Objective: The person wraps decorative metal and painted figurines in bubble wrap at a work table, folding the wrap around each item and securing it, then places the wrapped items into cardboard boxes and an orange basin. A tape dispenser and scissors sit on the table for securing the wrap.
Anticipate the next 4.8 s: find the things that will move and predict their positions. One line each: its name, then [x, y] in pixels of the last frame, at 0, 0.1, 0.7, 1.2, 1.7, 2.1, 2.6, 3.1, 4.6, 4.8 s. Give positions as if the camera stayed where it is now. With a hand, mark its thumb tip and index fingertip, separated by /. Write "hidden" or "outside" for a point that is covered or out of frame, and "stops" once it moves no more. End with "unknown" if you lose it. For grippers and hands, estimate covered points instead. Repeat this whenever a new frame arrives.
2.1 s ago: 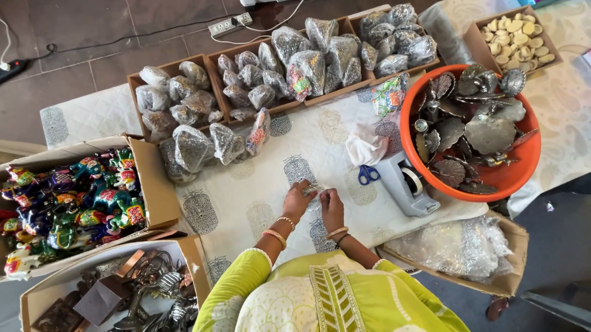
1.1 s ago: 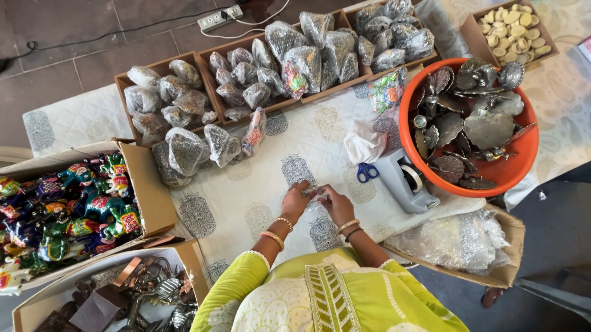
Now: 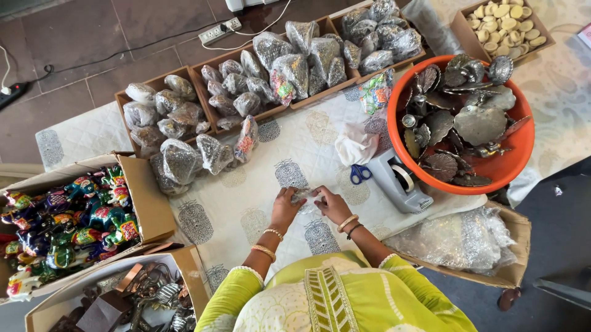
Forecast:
small piece of clear tape: hidden hidden hidden [425, 200] [431, 207] [426, 212] [368, 202] [314, 193] hidden hidden
right hand: [314, 202]/[314, 195] [313, 203]/[313, 195] [431, 191]/[433, 189] [424, 199]/[427, 198] [431, 209]/[435, 203] [426, 210]/[430, 207] [405, 225]/[405, 226] [314, 198]/[315, 198] [308, 196]/[308, 188] [310, 194]/[308, 188]

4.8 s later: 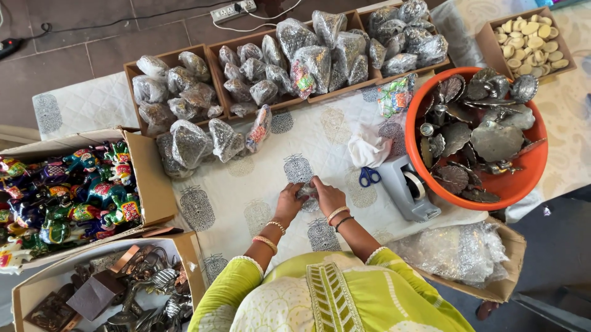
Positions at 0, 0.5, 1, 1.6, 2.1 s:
bubble-wrapped metal figurine: [307, 193] [314, 195] [326, 187] [342, 185] [342, 191]
left hand: [307, 198]/[304, 184] [308, 194]/[304, 184] [311, 188]/[313, 182] [330, 193]/[331, 184] [340, 207]/[339, 194]
right hand: [316, 192]/[314, 185] [317, 214]/[321, 193] [338, 188]/[334, 188] [359, 185]/[350, 181] [361, 189]/[350, 183]

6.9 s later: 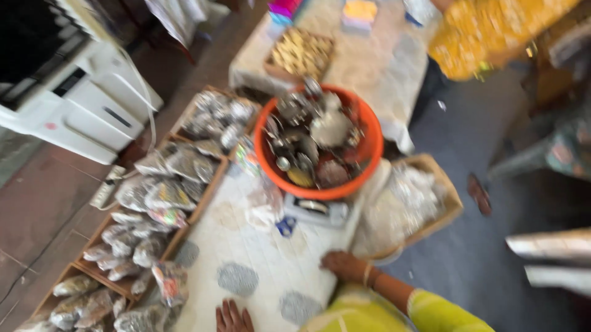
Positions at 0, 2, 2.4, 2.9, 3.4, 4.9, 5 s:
clear bubble wrap sheet: hidden hidden [370, 244] [361, 242] [354, 253] [348, 251] [344, 252]
left hand: [245, 306]/[229, 297] outside [269, 326]/[266, 320] [365, 265]/[362, 246] [354, 260]/[359, 251] [354, 252]/[351, 244] [351, 254]/[341, 243]
right hand: [333, 271]/[321, 268] [348, 268]/[349, 254] [389, 233]/[385, 230] [380, 238]/[374, 236] [368, 243]/[367, 234] [357, 255]/[351, 243] [353, 257]/[359, 244]

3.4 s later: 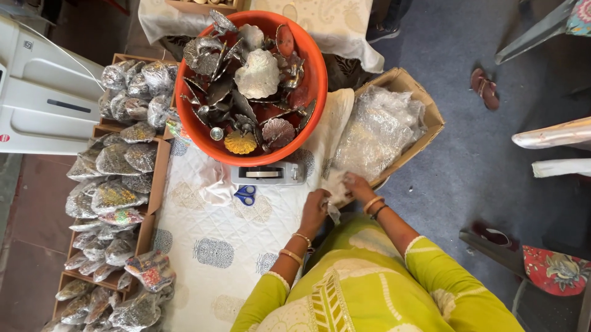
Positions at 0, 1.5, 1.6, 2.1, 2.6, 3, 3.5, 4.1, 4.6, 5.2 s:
clear bubble wrap sheet: [336, 191] [326, 193] [324, 193] [323, 189] [307, 200] [268, 235] [250, 238] [258, 242] [244, 246] [231, 246]
left hand: [326, 204]/[329, 194] [319, 200]/[319, 190] [319, 201]/[310, 191] [316, 202]/[309, 196] [290, 209]/[289, 201] [254, 236]/[251, 228] [236, 261]/[230, 251] [237, 262]/[234, 251] [213, 283]/[221, 267] [218, 291]/[199, 294]
right hand: [344, 181]/[343, 172] [329, 198]/[325, 186] [327, 201]/[334, 184] [331, 181]/[328, 179] [353, 165]/[363, 159] [332, 200]/[331, 198] [325, 202]/[322, 192] [320, 197]/[326, 197] [236, 251]/[223, 242] [209, 221]/[211, 220]

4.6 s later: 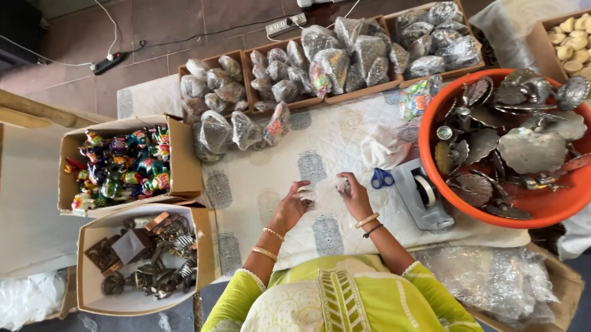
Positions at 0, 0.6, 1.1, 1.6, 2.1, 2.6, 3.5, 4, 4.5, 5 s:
clear bubble wrap sheet: [325, 195] [306, 179] [300, 181] [299, 181] [307, 179] [310, 182] [322, 186] [318, 182] [318, 176] [316, 183]
left hand: [301, 190]/[312, 188] [278, 191]/[267, 175] [273, 182]/[261, 167] [270, 174]/[264, 164] [294, 176]/[293, 169] [301, 188]/[305, 172] [309, 211]/[313, 187] stops
right hand: [334, 195]/[336, 180] [342, 157]/[341, 157] [327, 163]/[329, 166] [327, 166]/[330, 162] [310, 194]/[317, 165] [323, 185]/[319, 169] [323, 155]/[322, 148] [310, 155]/[313, 147] [320, 138]/[328, 138] [340, 159]/[346, 151]

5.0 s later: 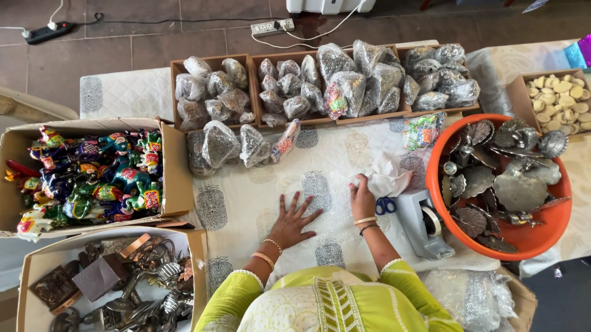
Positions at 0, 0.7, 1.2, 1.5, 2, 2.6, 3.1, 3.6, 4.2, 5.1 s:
clear bubble wrap sheet: [325, 207] [320, 211] [325, 213] [324, 216] [312, 210] stops
left hand: [317, 234]/[322, 209] [317, 215]/[315, 186] [317, 222]/[314, 183] [317, 214]/[313, 184] [321, 239]/[320, 205] [317, 239]/[317, 206] [319, 243]/[316, 209] [319, 241]/[317, 207] [296, 249]/[292, 226] [288, 258]/[288, 233]
right hand: [351, 185]/[358, 178] [327, 191]/[323, 184] [351, 196]/[352, 194] [364, 198]/[365, 197] [400, 251]/[400, 250] [413, 263]/[421, 262] [349, 242]/[347, 236] [365, 229]/[364, 227] [319, 216]/[316, 194] [316, 214]/[312, 192]

